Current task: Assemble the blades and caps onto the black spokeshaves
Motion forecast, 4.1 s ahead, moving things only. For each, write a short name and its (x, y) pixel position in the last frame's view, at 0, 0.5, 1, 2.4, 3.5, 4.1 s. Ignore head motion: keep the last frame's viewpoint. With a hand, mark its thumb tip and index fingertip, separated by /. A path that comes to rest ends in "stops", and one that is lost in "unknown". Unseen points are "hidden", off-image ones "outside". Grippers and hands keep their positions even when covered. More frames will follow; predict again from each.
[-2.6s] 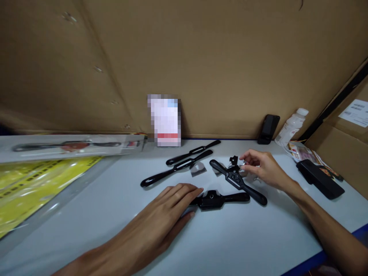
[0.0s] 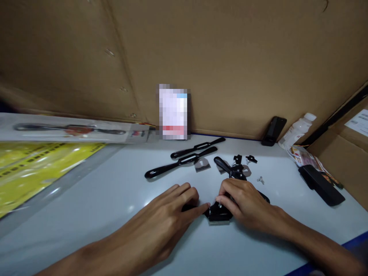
right hand: (217, 198)/(220, 204) (222, 196)/(227, 212) (217, 201)/(216, 209) (214, 209)/(221, 221) (222, 197)/(236, 214) (219, 198)/(233, 215)

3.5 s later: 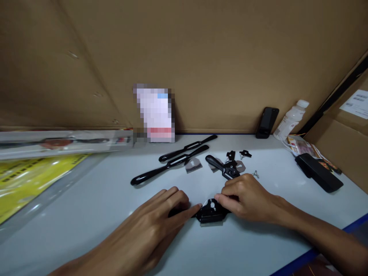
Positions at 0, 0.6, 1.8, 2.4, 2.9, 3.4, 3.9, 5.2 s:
right hand: (215, 196)/(231, 211) (211, 197)/(228, 212) (210, 188)/(228, 206) (210, 197)/(225, 213) (218, 198)/(227, 211) (220, 201)/(232, 216) (223, 201)/(207, 205) (222, 213)/(208, 218)

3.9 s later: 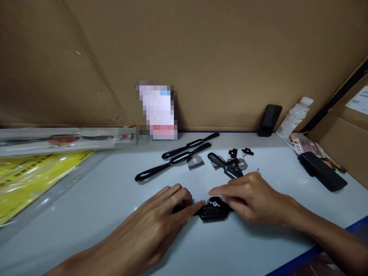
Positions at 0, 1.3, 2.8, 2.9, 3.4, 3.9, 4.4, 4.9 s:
right hand: (225, 198)/(209, 202) (224, 210)/(210, 215) (228, 207)/(212, 206) (228, 207)/(222, 212) (227, 208)/(226, 215) (231, 207)/(232, 212) (231, 211)/(229, 210) (210, 209)/(219, 208)

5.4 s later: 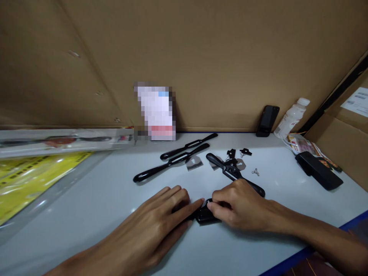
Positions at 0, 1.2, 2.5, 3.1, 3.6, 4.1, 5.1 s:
black spokeshave with blade and cap: (208, 214) (208, 221) (209, 206) (262, 145) (263, 150) stops
silver thumb screw: (210, 203) (212, 213) (213, 204) (264, 144) (264, 149) stops
black spokeshave body: (232, 172) (232, 172) (232, 172) (232, 172) (233, 172) (209, 212) (210, 213)
slotted steel blade: (240, 164) (240, 164) (240, 164) (240, 164) (241, 165) (241, 165) (215, 191)
black spokeshave cap: (246, 152) (246, 152) (246, 152) (246, 152) (246, 152) (244, 153) (203, 192)
black spokeshave cap: (231, 162) (231, 162) (231, 162) (231, 162) (231, 162) (231, 162) (238, 166)
left hand: (187, 213)/(210, 199) (185, 206)/(205, 206) (181, 208)/(195, 180) unknown
right hand: (210, 206)/(216, 215) (211, 218)/(215, 213) (213, 212)/(210, 201) (258, 148)/(259, 144) (239, 180)/(242, 177) (242, 162)/(237, 162) (243, 162)/(235, 162)

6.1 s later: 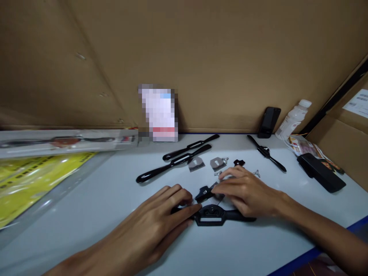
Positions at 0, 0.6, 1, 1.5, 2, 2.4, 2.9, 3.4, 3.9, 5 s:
slotted steel blade: (219, 193) (228, 193) (226, 192) (232, 190) (232, 191) (231, 191) (219, 196) (213, 205) (214, 203) (210, 208)
black spokeshave cap: (205, 194) (213, 192) (208, 192) (187, 187) stops
left hand: (189, 212)/(208, 207) (187, 212)/(209, 201) (186, 212)/(212, 197) (188, 212)/(207, 197) (188, 212)/(207, 197) (190, 214)/(199, 213) (187, 213)/(199, 215) (191, 215)/(198, 216) (190, 214)/(197, 217) (188, 219)/(200, 215)
right hand: (225, 188)/(212, 191) (233, 196)/(222, 188) (234, 196)/(219, 192) (235, 197)/(230, 186) (234, 197)/(233, 185) (227, 192)/(228, 196) (215, 195)/(225, 196) (214, 201)/(217, 204) (215, 194)/(218, 197) (220, 182)/(225, 191)

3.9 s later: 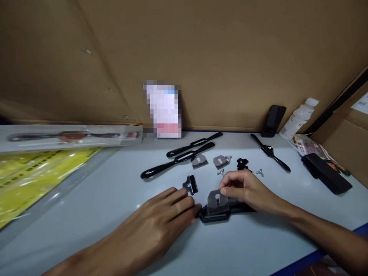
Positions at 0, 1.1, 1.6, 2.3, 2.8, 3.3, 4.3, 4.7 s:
black spokeshave cap: (243, 162) (243, 162) (243, 162) (242, 168) (238, 171) (213, 212) stops
silver thumb screw: (260, 172) (260, 172) (260, 172) (260, 172) (260, 172) (260, 172) (260, 169) (255, 165)
right hand: (219, 192)/(222, 195) (224, 180)/(228, 190) (260, 165)/(258, 164) (242, 171)/(240, 164) (234, 169)/(231, 172) (212, 206)/(208, 213) (263, 174)/(259, 172) (257, 167)/(254, 170)

